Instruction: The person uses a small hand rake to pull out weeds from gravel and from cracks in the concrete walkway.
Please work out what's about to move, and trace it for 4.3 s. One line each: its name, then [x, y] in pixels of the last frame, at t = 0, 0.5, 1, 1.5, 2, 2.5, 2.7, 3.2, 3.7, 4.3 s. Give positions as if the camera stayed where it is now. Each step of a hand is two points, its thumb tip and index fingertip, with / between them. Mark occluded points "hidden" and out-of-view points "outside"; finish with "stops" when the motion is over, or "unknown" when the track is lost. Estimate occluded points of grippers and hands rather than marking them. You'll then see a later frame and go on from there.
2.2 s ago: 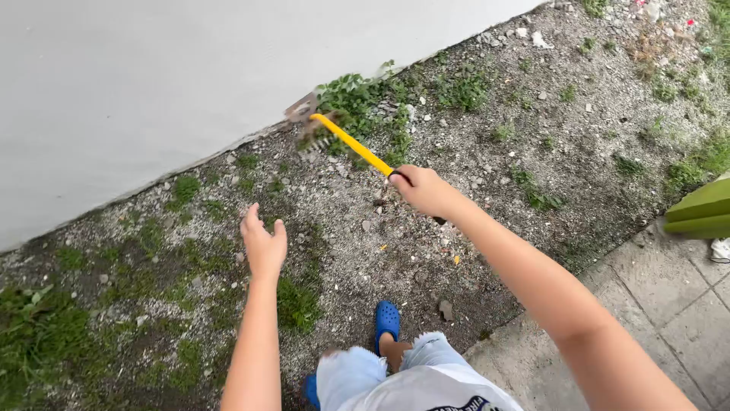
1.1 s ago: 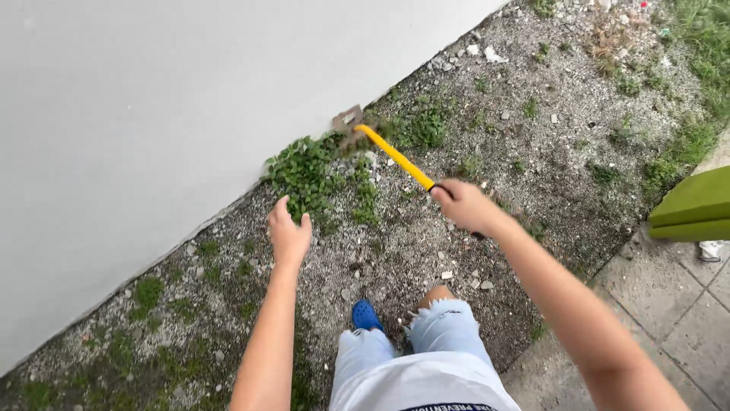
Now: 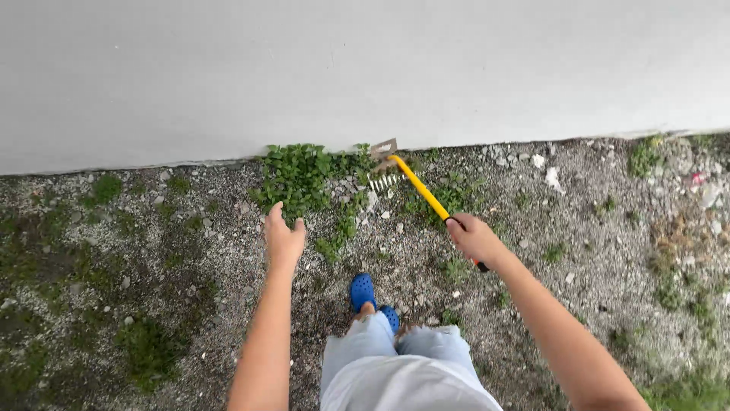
yellow-handled hand rake: [425, 193] [386, 167] [314, 168] [280, 177] [301, 171] [328, 174] [331, 180] [311, 173] [324, 180] [342, 185]
large broad-leaved weed clump: [299, 177] [299, 177] [299, 177] [299, 177] [299, 177] [299, 177] [299, 177] [299, 177] [299, 177] [328, 196]
left hand: [300, 220]/[278, 202] [299, 201]/[274, 190] [292, 207]/[275, 205] [297, 218]/[281, 217] [301, 219]/[286, 215] stops
right hand: [448, 223]/[450, 232] [413, 183]/[414, 188] [342, 175]/[342, 176] [304, 181]/[304, 177] [318, 176]/[320, 169] [346, 181]/[348, 176] [346, 186]/[350, 182] [325, 186]/[329, 183] [339, 190]/[343, 187] [357, 192]/[359, 188]

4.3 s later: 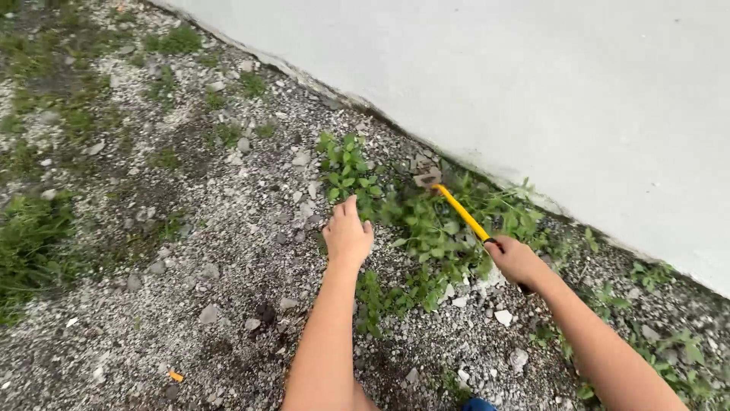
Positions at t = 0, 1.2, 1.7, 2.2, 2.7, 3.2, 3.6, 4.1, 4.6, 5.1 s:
yellow-handled hand rake: [465, 216] [364, 174] [407, 220] [501, 216] [466, 217] [533, 291] [532, 230] [438, 203] [474, 252] [511, 280]
large broad-leaved weed clump: [436, 213] [368, 171] [391, 214] [451, 217] [452, 217] [488, 253] [488, 226] [434, 201] [444, 242] [451, 237]
left hand: [366, 224]/[350, 196] [330, 232]/[313, 210] [331, 232]/[315, 209] [338, 233]/[321, 207] [334, 237]/[319, 211] [343, 238]/[329, 211] [343, 238]/[329, 211] [328, 239]/[316, 213] [343, 239]/[331, 212] [353, 237]/[338, 211]
right hand: [488, 245]/[492, 243] [380, 201]/[389, 200] [429, 237]/[435, 237] [534, 248]/[535, 256] [481, 255]/[486, 252] [567, 333]/[569, 332] [558, 271]/[551, 276] [455, 232]/[463, 227] [493, 283]/[501, 283] [529, 293]/[518, 303]

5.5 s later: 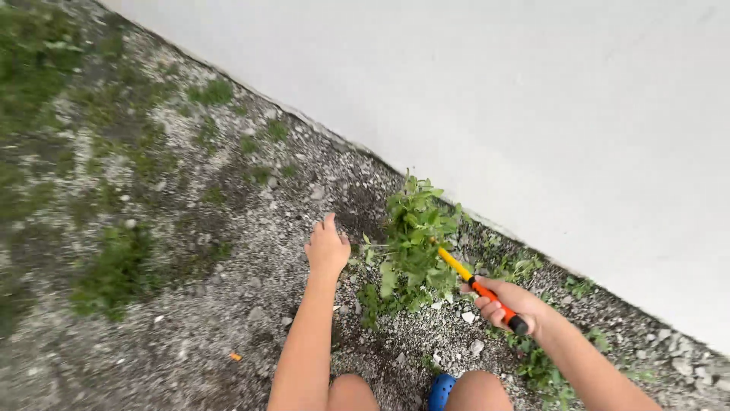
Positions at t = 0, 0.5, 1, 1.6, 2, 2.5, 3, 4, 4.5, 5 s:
yellow-handled hand rake: [461, 271] [421, 267] [228, 329] outside outside outside outside outside [2, 278] [92, 282]
large broad-leaved weed clump: [417, 237] [340, 198] outside outside outside outside outside outside outside [85, 270]
left hand: [342, 238]/[330, 216] [210, 288]/[181, 246] outside unknown
right hand: [480, 282]/[462, 291] [458, 277]/[422, 301] [292, 320]/[253, 375] outside outside outside outside outside outside [77, 324]/[91, 319]

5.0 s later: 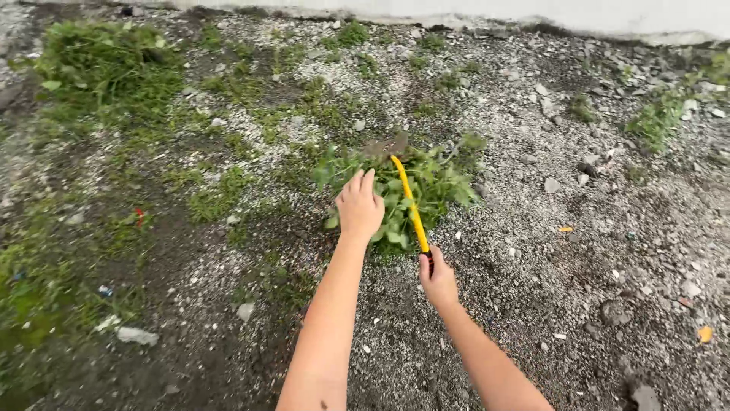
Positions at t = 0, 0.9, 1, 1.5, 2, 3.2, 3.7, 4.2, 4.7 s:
yellow-handled hand rake: [411, 205] [410, 203] [410, 204] [436, 187] [409, 187] [403, 190] [396, 145] [505, 38] hidden
large broad-leaved weed clump: [405, 190] [408, 187] [404, 189] [402, 200] [394, 202] stops
left hand: [375, 196]/[369, 171] [385, 194]/[372, 172] [386, 199]/[374, 181] [357, 205]/[349, 186] [374, 197]/[361, 183] [373, 198]/[331, 195] [350, 156]/[313, 154] [354, 38]/[296, 11] unknown
right hand: [421, 258]/[427, 250] [423, 260]/[430, 250] [422, 259]/[428, 249] [430, 248]/[438, 238] [411, 246]/[414, 240] [416, 247]/[417, 242] [408, 204]/[411, 203] [535, 129]/[525, 141] unknown

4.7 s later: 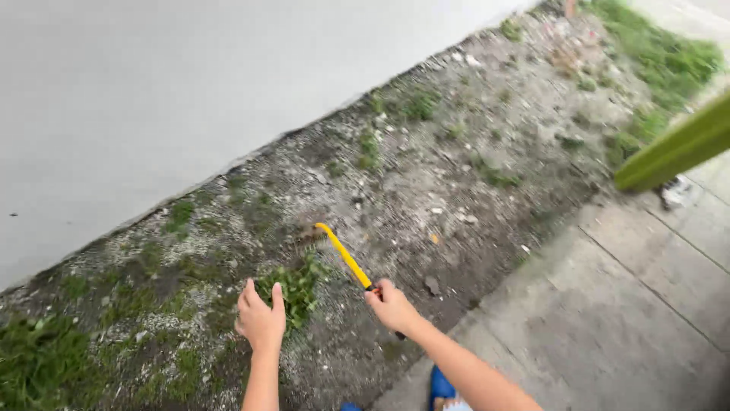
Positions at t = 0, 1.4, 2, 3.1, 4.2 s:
yellow-handled hand rake: [348, 259] [609, 96] [617, 35] outside [422, 88]
left hand: [277, 290]/[247, 284] [492, 122]/[466, 116] [524, 68]/[500, 67] [463, 19]/[445, 22] [423, 88]/[413, 90]
right hand: [368, 296]/[376, 291] [628, 133]/[625, 129] [641, 59]/[634, 61] outside [438, 88]/[436, 88]

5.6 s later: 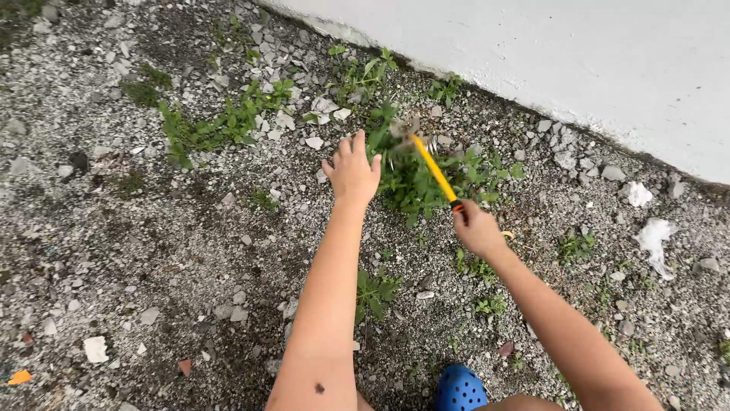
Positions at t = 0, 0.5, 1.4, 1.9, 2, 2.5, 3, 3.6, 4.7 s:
yellow-handled hand rake: [435, 170] [448, 196] [456, 163] [436, 172] [441, 174] [513, 178] [481, 201] [527, 225] [479, 217]
small leafy weed clump: [422, 183] [428, 186] [434, 165] [428, 173] [429, 174] [456, 177] [451, 185] [481, 201] [461, 188]
left hand: [377, 159]/[358, 132] [359, 157]/[340, 130] [371, 155]/[351, 130] [363, 158]/[343, 134] [367, 158]/[346, 133] [370, 155]/[347, 130] [383, 158]/[363, 132] [392, 158]/[371, 131] [380, 160]/[358, 134]
right hand: [457, 214]/[462, 204] [478, 240]/[483, 229] [470, 209]/[477, 201] [455, 215]/[464, 202] [465, 217]/[473, 204] [540, 217]/[537, 219] [508, 249]/[515, 237] [547, 257]/[544, 261] [503, 271]/[513, 256]

